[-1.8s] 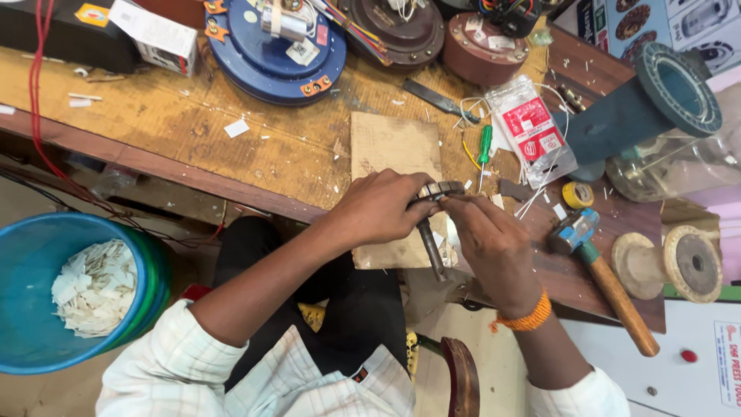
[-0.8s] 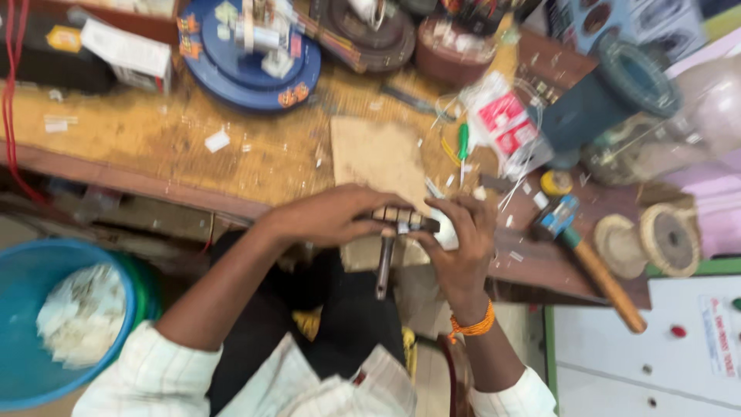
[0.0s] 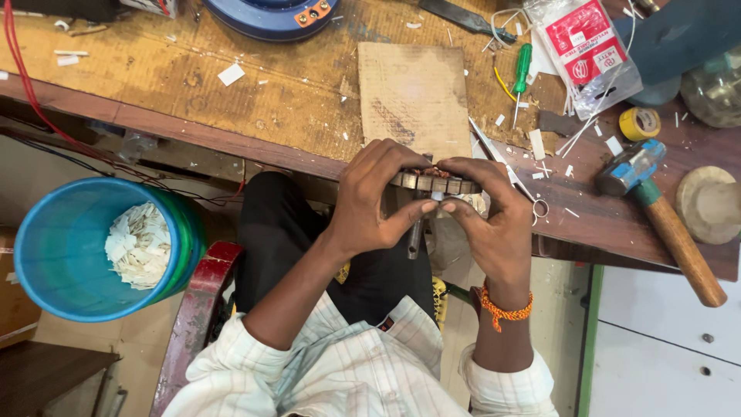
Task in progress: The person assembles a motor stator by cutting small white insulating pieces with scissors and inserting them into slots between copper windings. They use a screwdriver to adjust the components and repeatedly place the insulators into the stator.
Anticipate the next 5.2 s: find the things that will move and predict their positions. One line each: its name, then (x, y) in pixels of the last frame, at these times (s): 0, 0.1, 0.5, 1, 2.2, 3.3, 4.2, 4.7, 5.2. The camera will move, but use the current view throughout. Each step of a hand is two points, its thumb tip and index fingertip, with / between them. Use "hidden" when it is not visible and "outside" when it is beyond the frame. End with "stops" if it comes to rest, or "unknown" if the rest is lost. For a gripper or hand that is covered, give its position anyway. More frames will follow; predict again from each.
motor stator with copper windings and shaft: (433, 182) (433, 185) (435, 191) (427, 200) (426, 190) (432, 151) (440, 133) (439, 135) (436, 158)
green-handled screwdriver: (521, 76) (521, 76) (521, 76) (521, 76) (521, 76) (518, 80) (489, 162) (493, 158) (544, 173)
left hand: (437, 206)/(422, 164) (434, 206)/(421, 169) (433, 209)/(419, 176) (424, 221)/(412, 191) (415, 213)/(412, 184) (425, 164)/(422, 131) (426, 149)/(442, 116) (426, 152)/(442, 120) (416, 178)/(445, 132)
right hand: (440, 204)/(449, 167) (439, 205)/(448, 171) (440, 207)/(447, 177) (450, 222)/(445, 194) (444, 199)/(453, 167) (527, 93)/(517, 74) (490, 171)/(477, 146) (502, 173)/(475, 151) (549, 162)/(544, 159)

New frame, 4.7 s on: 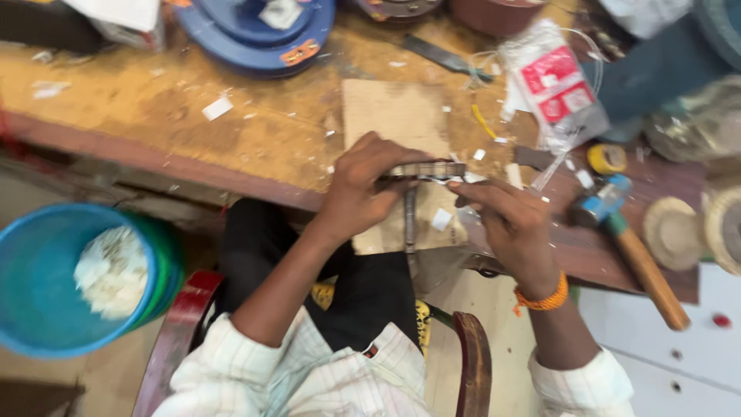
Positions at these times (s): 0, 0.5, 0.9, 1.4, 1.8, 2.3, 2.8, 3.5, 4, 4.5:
motor stator with copper windings and shaft: (421, 170) (418, 191) (406, 190) (399, 191) (397, 190) (395, 190) (396, 188) (411, 187) (410, 187) (403, 195)
green-handled screwdriver: (472, 193) (521, 203) (487, 111) stops
left hand: (408, 185)/(424, 157) (399, 209)/(426, 167) (388, 212)/(406, 171) (383, 213)/(395, 178) (382, 207)/(393, 174) (379, 207)/(391, 174) (379, 210)/(390, 176) (388, 206)/(407, 178) (387, 208)/(408, 179) (378, 213)/(393, 179)
right hand: (482, 206)/(455, 186) (525, 192)/(521, 188) (539, 167)/(537, 155) (522, 169)/(517, 160) (515, 168)/(509, 158) (508, 172)/(502, 162) (506, 172)/(500, 164) (521, 170)/(519, 159) (517, 175)/(516, 167) (528, 175)/(522, 166)

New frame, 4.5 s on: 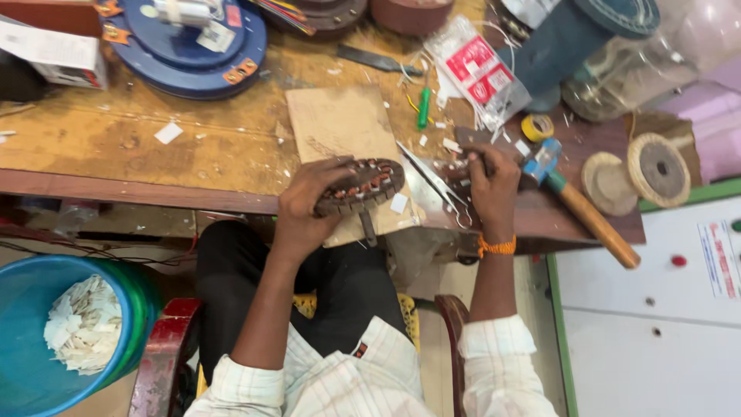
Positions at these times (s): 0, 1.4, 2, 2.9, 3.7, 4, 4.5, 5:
motor stator with copper windings and shaft: (360, 186) (357, 163) stops
small white insulating piece: (398, 203) (454, 213) (422, 263) (430, 270) (430, 283) (424, 277) (419, 278) (412, 278)
left hand: (342, 209)/(348, 172) (327, 183)/(319, 167) (414, 263)/(421, 252) (421, 269)/(424, 264) (431, 292)/(432, 279) (424, 287)/(427, 276) stops
right hand: (474, 154)/(467, 147) (454, 210)/(456, 199) (424, 269)/(440, 233) (428, 279)/(431, 274) (576, 61)/(621, 7) unknown

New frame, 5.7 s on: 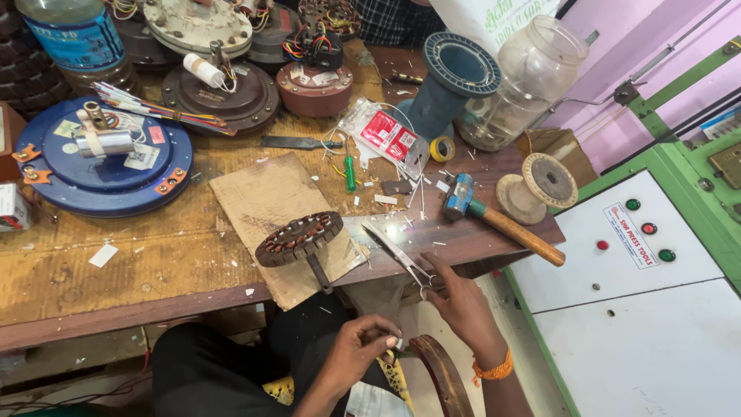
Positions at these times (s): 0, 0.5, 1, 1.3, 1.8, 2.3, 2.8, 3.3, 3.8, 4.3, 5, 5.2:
steel scissors: (403, 257) (466, 251) (504, 117) (491, 200) (415, 284) (415, 313) (417, 310) (413, 305) (414, 306) (420, 309) (483, 292) (466, 288)
small white insulating piece: (397, 343) (391, 340) (379, 327) (383, 329) (395, 280) (401, 280) (403, 284) (398, 281) (400, 282) (407, 291) (409, 319) (406, 321)
left hand: (395, 339)/(399, 333) (383, 335)/(384, 331) (376, 330)/(374, 305) (381, 331)/(378, 312) (393, 282)/(393, 269) (397, 274)/(397, 270) (398, 276)/(397, 274) (393, 273)/(393, 272) (393, 273)/(393, 274) (403, 281)/(401, 283) (412, 324)/(414, 290) (411, 329)/(405, 296)
right hand: (423, 296)/(426, 254) (458, 287)/(453, 266) (512, 153)/(514, 140) (483, 236)/(479, 228) (411, 337)/(403, 315) (413, 388)/(391, 347) (426, 387)/(396, 352) (423, 387)/(403, 351) (423, 383)/(408, 361) (431, 390)/(406, 353) (425, 328)/(427, 297) (420, 325)/(423, 301)

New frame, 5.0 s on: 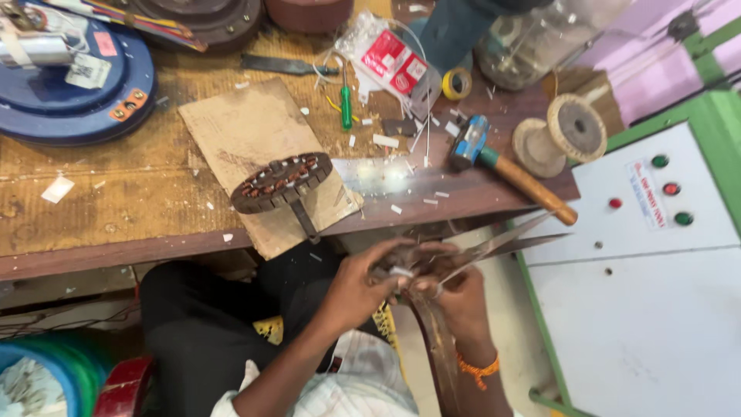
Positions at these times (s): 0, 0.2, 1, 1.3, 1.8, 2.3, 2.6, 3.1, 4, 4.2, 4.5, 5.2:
steel scissors: (484, 250) (466, 244) (434, 236) (444, 226) (389, 275) (393, 276) (390, 273) (398, 274) (389, 280) (389, 282) (388, 277) (399, 171)
small white insulating piece: (402, 272) (398, 273) (395, 276) (379, 255) (373, 251) (377, 249) (374, 246) (375, 247) (375, 254) (374, 256) (369, 256) (355, 261)
left hand: (404, 277)/(409, 243) (402, 282)/(399, 248) (388, 277)/(401, 264) (374, 254)/(377, 245) (367, 247)/(368, 245) (372, 243)/(372, 244) (368, 241)/(369, 241) (371, 241)/(372, 241) (365, 255)/(365, 249) (363, 258)/(364, 252) (364, 253)/(364, 255) (345, 262)/(351, 254)
right hand: (418, 282)/(423, 249) (413, 278)/(419, 253) (394, 271)/(401, 251) (394, 282)/(394, 259) (397, 352)/(373, 310) (402, 352)/(379, 310) (406, 347)/(386, 315) (410, 347)/(405, 331) (397, 352)/(384, 321) (397, 354)/(388, 324) (400, 343)/(393, 328) (425, 205)/(425, 188)

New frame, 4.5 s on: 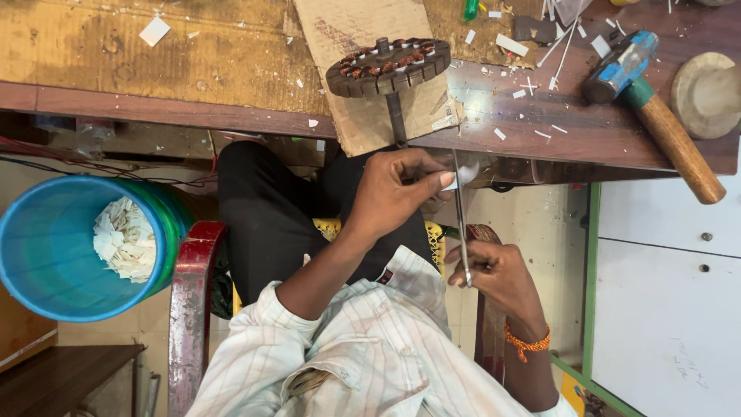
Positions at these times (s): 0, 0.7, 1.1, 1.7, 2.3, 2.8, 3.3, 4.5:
steel scissors: (460, 208) (511, 91) (503, 90) stops
small white insulating piece: (450, 181) (432, 183) (418, 176) (412, 177) (437, 174) (437, 175) (424, 185) (436, 204)
left hand: (446, 176)/(444, 179) (422, 181)/(429, 174) (409, 176)/(412, 171) (404, 178)/(407, 174) (432, 187)/(428, 172) (429, 180)/(433, 170) (417, 184)/(419, 183) (429, 221)/(426, 197)
right hand: (453, 277)/(449, 260) (529, 138)/(535, 118) (426, 184)/(427, 164) (421, 185)/(424, 173) (439, 174)/(444, 171) (442, 180)/(450, 167) (431, 189)/(437, 183) (445, 197)/(449, 196)

